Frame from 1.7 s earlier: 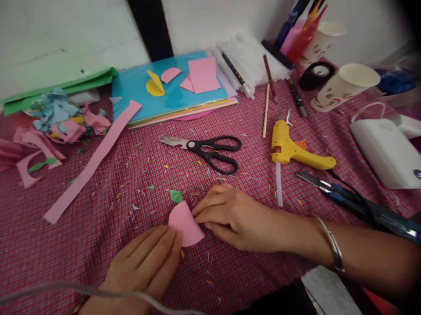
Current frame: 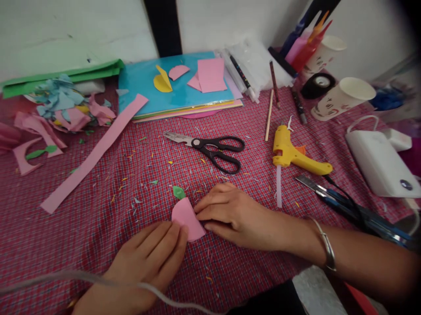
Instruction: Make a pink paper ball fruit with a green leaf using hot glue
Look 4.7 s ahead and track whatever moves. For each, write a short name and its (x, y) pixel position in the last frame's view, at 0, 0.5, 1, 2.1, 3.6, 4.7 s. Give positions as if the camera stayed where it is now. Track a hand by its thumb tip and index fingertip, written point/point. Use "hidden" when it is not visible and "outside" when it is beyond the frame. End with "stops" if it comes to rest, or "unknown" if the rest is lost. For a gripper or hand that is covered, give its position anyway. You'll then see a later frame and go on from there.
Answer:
pink paper fruit with green leaf: (187, 218) (187, 218) (187, 219) (187, 219) (218, 246) (208, 180)
left hand: (168, 252)/(186, 239) (161, 252)/(187, 242) (164, 253)/(187, 243) (175, 256)/(191, 247) (229, 259)/(204, 222) (181, 202)/(182, 201)
right hand: (203, 226)/(196, 227) (204, 223)/(195, 227) (204, 224)/(194, 226) (202, 227)/(185, 219) (228, 189)/(222, 187) (219, 169)/(223, 171)

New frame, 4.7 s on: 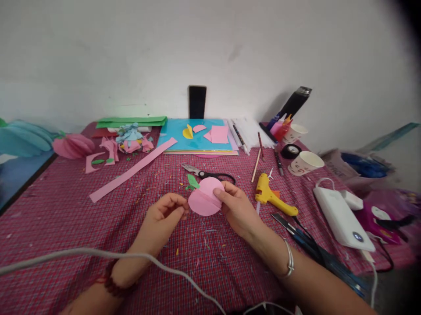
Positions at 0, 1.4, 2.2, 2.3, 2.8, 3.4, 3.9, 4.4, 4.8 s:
pink paper fruit with green leaf: (206, 196) (201, 214) (198, 226) (197, 227) (197, 226) (199, 221) (197, 214) (199, 211) (200, 208)
left hand: (187, 207)/(188, 207) (189, 212)/(192, 209) (190, 214)/(189, 221) (191, 215)/(189, 221) (188, 215)/(186, 225) (197, 226)/(194, 200) (194, 219)/(202, 210) (196, 213)/(199, 215) (200, 211)/(198, 208)
right hand: (214, 190)/(216, 193) (203, 203)/(208, 205) (206, 212)/(198, 217) (206, 213)/(199, 218) (211, 207)/(199, 218) (209, 212)/(206, 213) (208, 213)/(205, 215) (205, 208)/(205, 211) (209, 204)/(206, 212)

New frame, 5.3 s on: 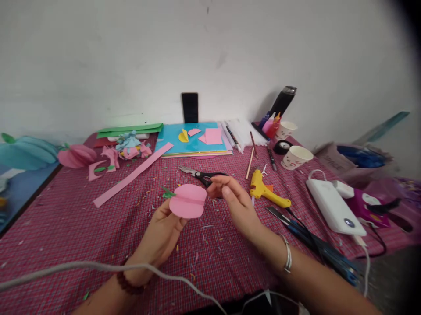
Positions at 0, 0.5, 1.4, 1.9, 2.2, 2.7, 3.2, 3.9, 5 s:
pink paper fruit with green leaf: (187, 200) (184, 212) (186, 227) (191, 231) (193, 223) (186, 210) (188, 247) (153, 302) (153, 302)
yellow hot glue gun: (261, 187) (261, 187) (261, 187) (261, 187) (261, 187) (260, 185) (273, 215) (200, 278) (197, 278)
left hand: (189, 206)/(187, 199) (189, 214)/(183, 203) (194, 223)/(190, 218) (197, 227)/(195, 224) (200, 226)/(195, 214) (191, 212)/(187, 208) (191, 255)/(187, 245) outside/(144, 314) outside/(143, 302)
right hand: (221, 188)/(211, 183) (265, 198)/(260, 181) (195, 225)/(204, 216) (197, 225)/(205, 218) (200, 221)/(206, 214) (267, 196)/(262, 185) (279, 224)/(253, 225) (206, 300)/(209, 304) (198, 299)/(193, 297)

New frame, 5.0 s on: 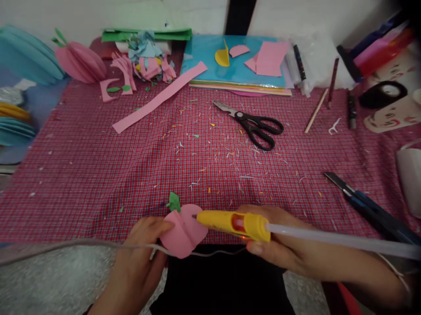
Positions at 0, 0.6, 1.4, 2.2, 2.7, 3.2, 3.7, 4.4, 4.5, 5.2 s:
yellow hot glue gun: (238, 224) (225, 213) (238, 237) (232, 228) (219, 214) (234, 208) (247, 222) (254, 228) (256, 233) (240, 222)
left hand: (161, 237)/(174, 227) (167, 237)/(177, 227) (168, 244)/(176, 229) (166, 241)/(174, 229) (167, 241)/(175, 230) (166, 243)/(175, 231) (168, 244)/(176, 230) (167, 243)/(177, 231) (167, 243)/(177, 230) (172, 245)/(178, 229)
right hand: (242, 245)/(232, 240) (235, 234)/(231, 234) (247, 260)/(242, 255) (243, 251)/(236, 248) (230, 238)/(219, 236) (242, 230)/(235, 231) (255, 244)/(257, 245) (265, 252)/(262, 251) (267, 256)/(262, 252) (248, 245)/(246, 245)

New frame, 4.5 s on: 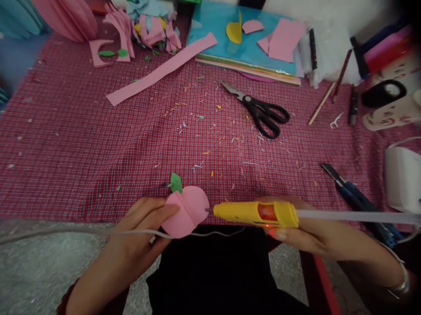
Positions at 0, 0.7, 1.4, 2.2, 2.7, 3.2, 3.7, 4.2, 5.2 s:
pink paper fruit with green leaf: (185, 210) (185, 210) (186, 207) (187, 207) (172, 196) (185, 193) (258, 117) (240, 130) (279, 166)
yellow hot glue gun: (260, 213) (245, 202) (327, 149) (321, 140) (315, 138) stops
left hand: (167, 222)/(178, 210) (172, 224)/(180, 209) (165, 224)/(184, 216) (168, 229)/(193, 221) (171, 231)/(191, 219) (161, 206)/(178, 192) (270, 108)/(248, 110) (240, 130)/(232, 134) (290, 161)/(252, 160)
right hand: (271, 233)/(263, 230) (253, 223)/(248, 224) (317, 160)/(325, 146) (309, 151)/(327, 143) (176, 280)/(166, 206) (251, 193)/(231, 136) (283, 106)/(288, 131) (258, 109)/(259, 121) (340, 103)/(297, 135)

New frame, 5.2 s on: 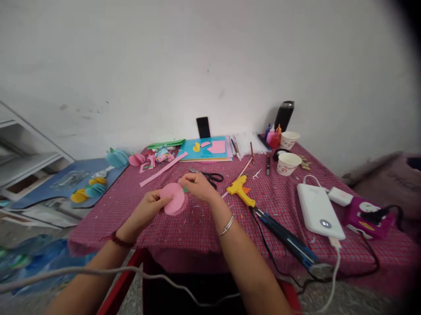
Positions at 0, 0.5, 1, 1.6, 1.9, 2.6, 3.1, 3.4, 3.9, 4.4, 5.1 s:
pink paper fruit with green leaf: (173, 199) (169, 182) (175, 175) (176, 181) (176, 181) (175, 180) (172, 179) (175, 179) (176, 180) (174, 181) (171, 183)
left hand: (173, 196)/(170, 199) (167, 178)/(173, 181) (160, 176)/(163, 170) (168, 182)/(170, 183) (171, 184)/(169, 185) (174, 185)/(175, 184) (167, 183)/(168, 188) (169, 184)/(168, 190) (168, 183)/(165, 184) (173, 188)/(174, 188) (170, 187)/(173, 187)
right hand: (178, 181)/(180, 189) (171, 185)/(173, 179) (181, 178)/(180, 178) (183, 184)/(182, 186) (182, 183)/(184, 187) (180, 184)/(178, 185) (172, 186)/(176, 176) (180, 185)/(178, 177) (182, 185)/(179, 184) (179, 187)/(179, 185) (181, 178)/(184, 178)

